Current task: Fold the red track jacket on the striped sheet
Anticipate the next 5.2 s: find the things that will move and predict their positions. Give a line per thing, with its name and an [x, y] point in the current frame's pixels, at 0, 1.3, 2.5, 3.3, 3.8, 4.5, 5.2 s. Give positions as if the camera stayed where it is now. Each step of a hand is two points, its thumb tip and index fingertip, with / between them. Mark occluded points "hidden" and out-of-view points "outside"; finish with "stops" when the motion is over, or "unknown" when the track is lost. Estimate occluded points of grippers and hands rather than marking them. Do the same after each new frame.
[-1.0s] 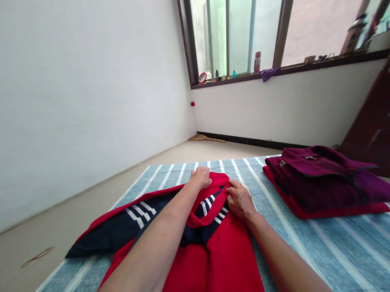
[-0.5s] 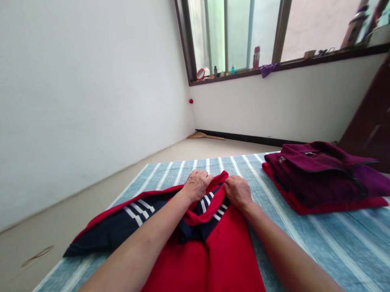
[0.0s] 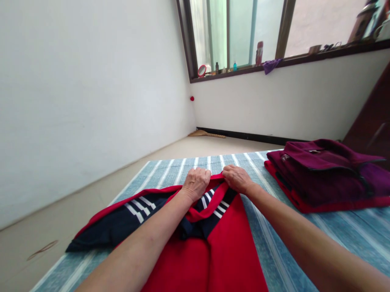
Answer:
left hand: [205, 177]/[207, 179] [218, 182]/[217, 183] [223, 195]/[225, 199] [225, 198]/[229, 200] [228, 198]/[231, 201] [230, 199]/[232, 201] [214, 191]/[220, 180]
right hand: [225, 176]/[224, 180] [226, 174]/[227, 173] [233, 177]/[228, 175] [229, 179]/[230, 180] [230, 177]/[229, 178] [222, 174]/[223, 175] [233, 184]/[230, 184]

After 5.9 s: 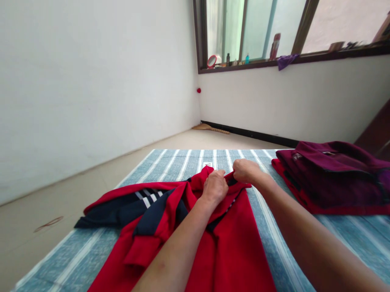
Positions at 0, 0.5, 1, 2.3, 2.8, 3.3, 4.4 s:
left hand: [222, 178]/[225, 174] [205, 171]/[201, 170] unknown
right hand: [235, 175]/[235, 171] [217, 176]/[216, 181] [208, 184]/[207, 189] [212, 174]/[207, 167] [213, 173]/[209, 172] [211, 175]/[210, 179] [205, 179]/[202, 182]

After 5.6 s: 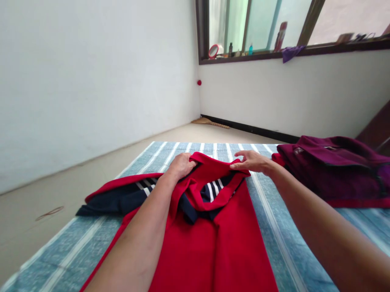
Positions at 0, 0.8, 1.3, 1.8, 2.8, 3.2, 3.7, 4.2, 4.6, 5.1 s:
left hand: [197, 161]/[196, 165] [193, 164]/[196, 163] [191, 164]/[194, 160] [216, 208]/[217, 194] [236, 182]/[233, 170] [235, 181]/[232, 168] [229, 176]/[229, 169] [226, 176]/[229, 172] [226, 193]/[226, 184] [224, 193]/[228, 184]
right hand: [231, 167]/[234, 156] [230, 161]/[232, 156] [231, 161]/[232, 156] [245, 164]/[241, 159] [241, 164]/[241, 157] [230, 170]/[226, 172] [248, 158]/[242, 155] [235, 172]/[228, 172] [230, 173]/[227, 173] [240, 172]/[235, 166]

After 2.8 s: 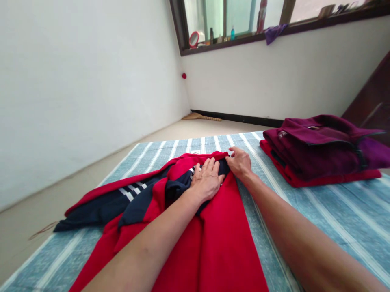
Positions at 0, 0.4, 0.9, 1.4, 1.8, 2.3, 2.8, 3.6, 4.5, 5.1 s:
red track jacket with navy striped sleeves: [190, 231] [192, 235] [189, 231] [190, 233] [188, 234] [189, 232] [188, 245] [181, 274] stops
left hand: [223, 175]/[220, 164] [222, 175]/[220, 162] [217, 170]/[217, 163] [213, 171]/[216, 167] [213, 189]/[215, 179] [212, 189]/[216, 179] [208, 196]/[216, 189] [231, 267]/[223, 230] unknown
right hand: [228, 156]/[227, 149] [217, 164]/[213, 166] [234, 150]/[227, 148] [222, 166]/[215, 167] [218, 167]/[215, 168] [226, 165]/[221, 160] [211, 193]/[222, 177] [217, 223]/[225, 197] outside unknown

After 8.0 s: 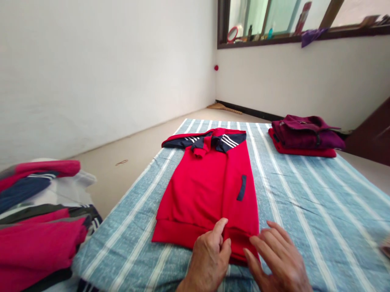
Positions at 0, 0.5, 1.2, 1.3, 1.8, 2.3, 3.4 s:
left hand: [224, 239]/[228, 220] [203, 206]/[203, 196] [211, 212]/[203, 195] [210, 211]/[203, 195] stops
right hand: [247, 247]/[246, 244] [229, 221]/[221, 213] stops

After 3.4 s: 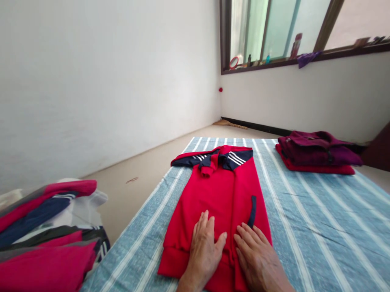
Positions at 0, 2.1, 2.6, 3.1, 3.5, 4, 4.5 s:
red track jacket with navy striped sleeves: [216, 203] [219, 167] [218, 170] [217, 174] [218, 174] [219, 168] [221, 167]
left hand: [220, 234]/[213, 218] [199, 158]/[198, 158] [182, 136]/[180, 138] [178, 134]/[175, 136] [179, 130]/[175, 133] [209, 158]/[212, 152] [225, 166]/[224, 169]
right hand: [240, 247]/[232, 238] [225, 160]/[227, 153] stops

